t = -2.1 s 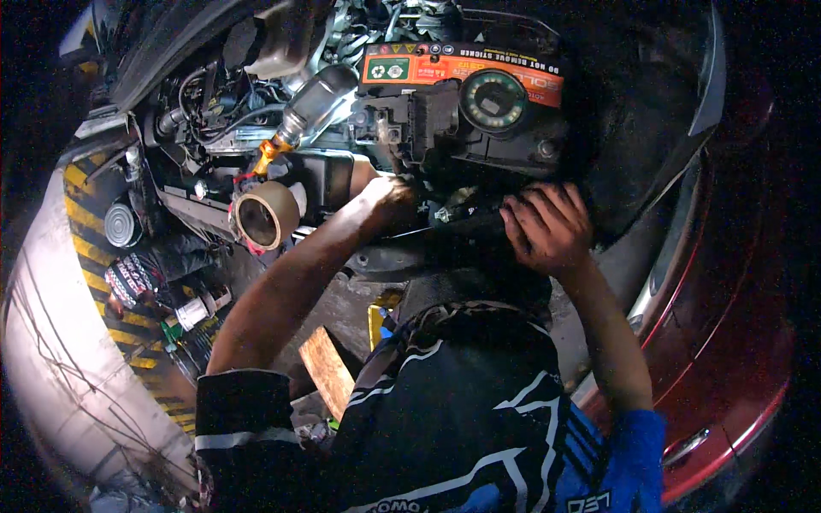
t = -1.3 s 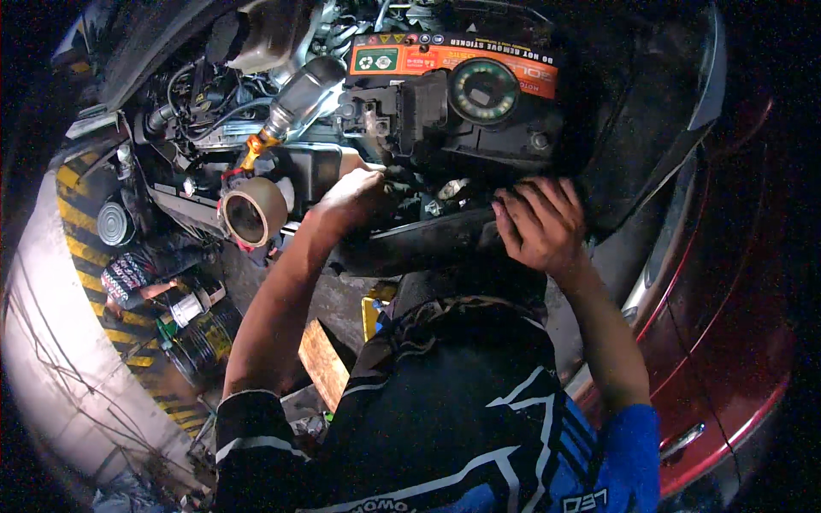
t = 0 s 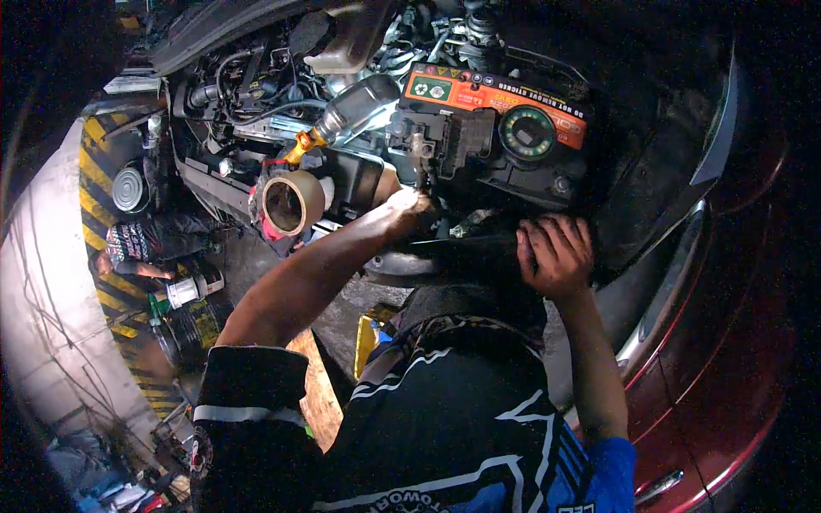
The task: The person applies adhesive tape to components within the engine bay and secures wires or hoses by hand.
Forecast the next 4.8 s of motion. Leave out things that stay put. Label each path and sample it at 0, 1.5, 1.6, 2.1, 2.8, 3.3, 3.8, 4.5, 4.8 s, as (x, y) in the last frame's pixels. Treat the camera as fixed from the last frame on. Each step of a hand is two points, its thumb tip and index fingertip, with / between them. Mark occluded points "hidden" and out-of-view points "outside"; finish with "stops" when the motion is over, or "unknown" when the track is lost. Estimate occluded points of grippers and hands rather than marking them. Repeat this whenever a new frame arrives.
roll of masking tape: (291, 201) (291, 201) (291, 201) (291, 201) (291, 201) (291, 201) (296, 242) (270, 301) (286, 297)
left hand: (430, 222)/(431, 216) (412, 209)/(420, 203) (420, 210)/(427, 202) (422, 206)/(425, 201) (427, 220)/(427, 216) (279, 269)/(283, 263) (288, 298)/(283, 290) (281, 318)/(267, 312) (284, 316)/(274, 312)
right hand: (525, 234)/(529, 223) (530, 234)/(532, 223) (531, 234)/(533, 223) (531, 235)/(534, 225) (534, 231)/(537, 223) (453, 262)/(440, 233) (318, 252)/(321, 236) (300, 316)/(297, 303) (318, 306)/(317, 290)

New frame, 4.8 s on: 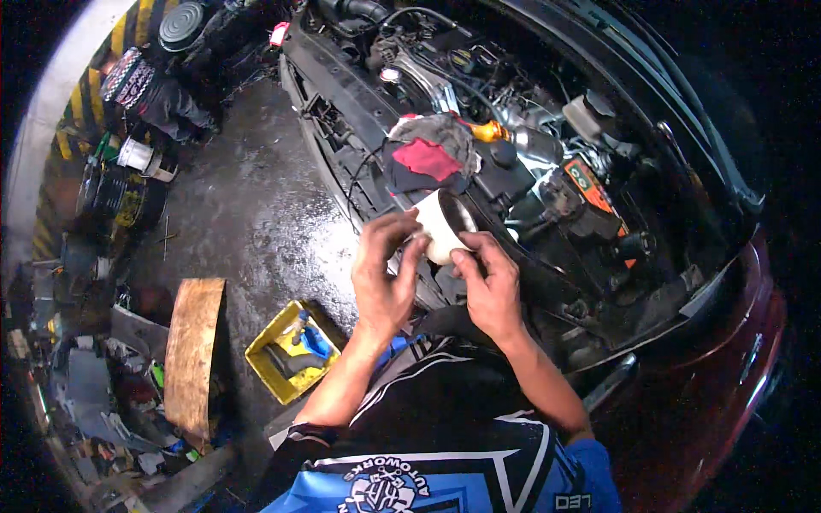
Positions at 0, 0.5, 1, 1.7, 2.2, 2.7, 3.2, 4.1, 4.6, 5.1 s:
roll of masking tape: (445, 226) (454, 241) (470, 242) (483, 245) (479, 247) (478, 245) (478, 250) (478, 287) (467, 284) (480, 276)
left hand: (424, 241)/(417, 230) (453, 252)/(441, 228) (445, 251)/(441, 241) (461, 255)/(456, 242) (458, 260)/(454, 243) (450, 257)/(449, 241) (465, 264)/(460, 230) (383, 231)/(386, 226) (444, 264)/(445, 255) (426, 254)/(431, 249)
right hand: (457, 256)/(459, 242) (466, 269)/(467, 256) (469, 275)/(473, 262) (478, 277)/(483, 266) (478, 278)/(482, 266) (476, 277)/(480, 265) (481, 274)/(488, 261) (461, 286)/(477, 274) (459, 299)/(473, 276) (460, 294)/(488, 261)

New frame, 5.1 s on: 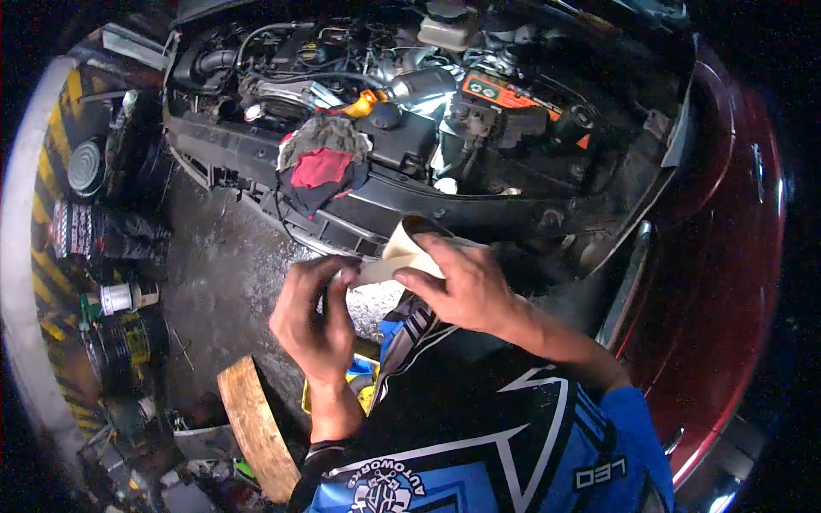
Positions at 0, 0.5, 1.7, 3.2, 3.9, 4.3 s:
roll of masking tape: (419, 250) (422, 247) (402, 155) (342, 153) stops
strip of masking tape: hidden (341, 263) (259, 301) (439, 160) (448, 194) (443, 190)
left hand: (336, 272)/(336, 266) (265, 245)/(265, 243) (168, 283)/(163, 268) (415, 141)/(418, 104) (423, 179)/(443, 155) (425, 172)/(437, 157)
right hand: (401, 283)/(413, 234) (411, 290)/(418, 243) (401, 157)/(405, 149) (458, 179)/(463, 176) (456, 205)/(464, 197) (452, 203)/(459, 194)

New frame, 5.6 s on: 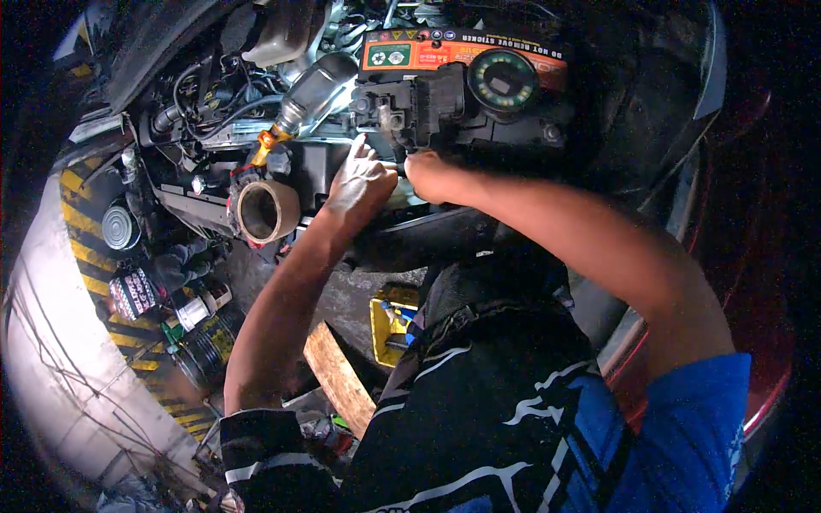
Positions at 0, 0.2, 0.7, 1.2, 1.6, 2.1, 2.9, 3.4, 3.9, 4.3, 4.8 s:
strip of masking tape: (403, 192) (398, 196) (408, 194) (405, 187) (399, 185) (404, 189) (412, 196) (419, 195) (422, 190) (410, 190) (408, 194)
left hand: (387, 181)/(385, 184) (380, 185)/(381, 186) (387, 189)/(387, 191) (386, 187)/(388, 189) (386, 186)/(394, 185) (384, 187)/(387, 187) (379, 194)/(383, 188) (402, 197)/(399, 192) (406, 189)/(409, 184) (387, 183)/(399, 176) (388, 184)/(395, 180)
right hand: (427, 186)/(426, 182) (423, 192)/(424, 186) (416, 193)/(435, 180) (404, 191)/(420, 184) (404, 201)/(412, 191) (415, 190)/(421, 184) (437, 189)/(440, 184) (432, 195)/(434, 189) (430, 189)/(428, 184) (424, 193)/(413, 188) (430, 190)/(417, 188)

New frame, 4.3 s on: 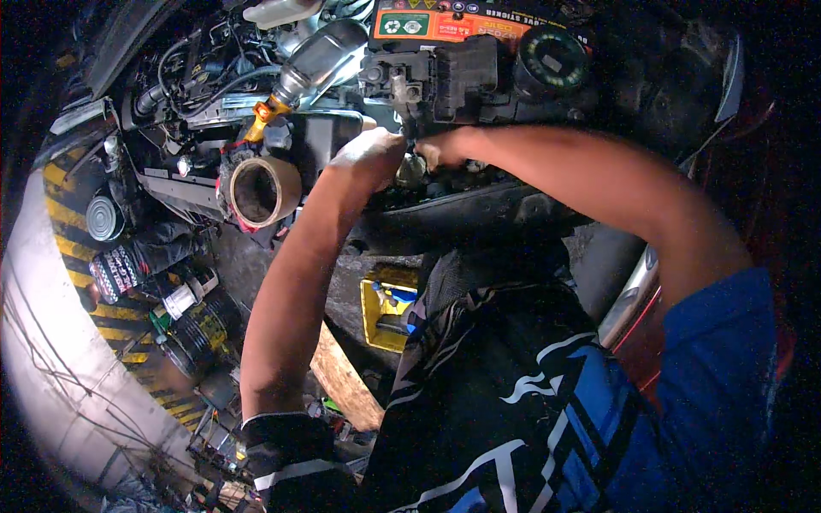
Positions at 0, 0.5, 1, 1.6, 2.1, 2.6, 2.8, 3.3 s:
left hand: (390, 162)/(403, 155) (391, 163)/(398, 158) (409, 163)/(402, 162) (390, 169)/(387, 165) (411, 172)/(411, 166) (373, 189)/(375, 179) (314, 261)/(320, 253) (342, 276)/(342, 271)
right hand: (424, 172)/(412, 168) (430, 170)/(415, 168) (428, 160)/(424, 160) (416, 171)/(407, 170) (434, 165)/(444, 164) (407, 151)/(424, 160) (387, 154)/(412, 170) (393, 163)/(408, 172)

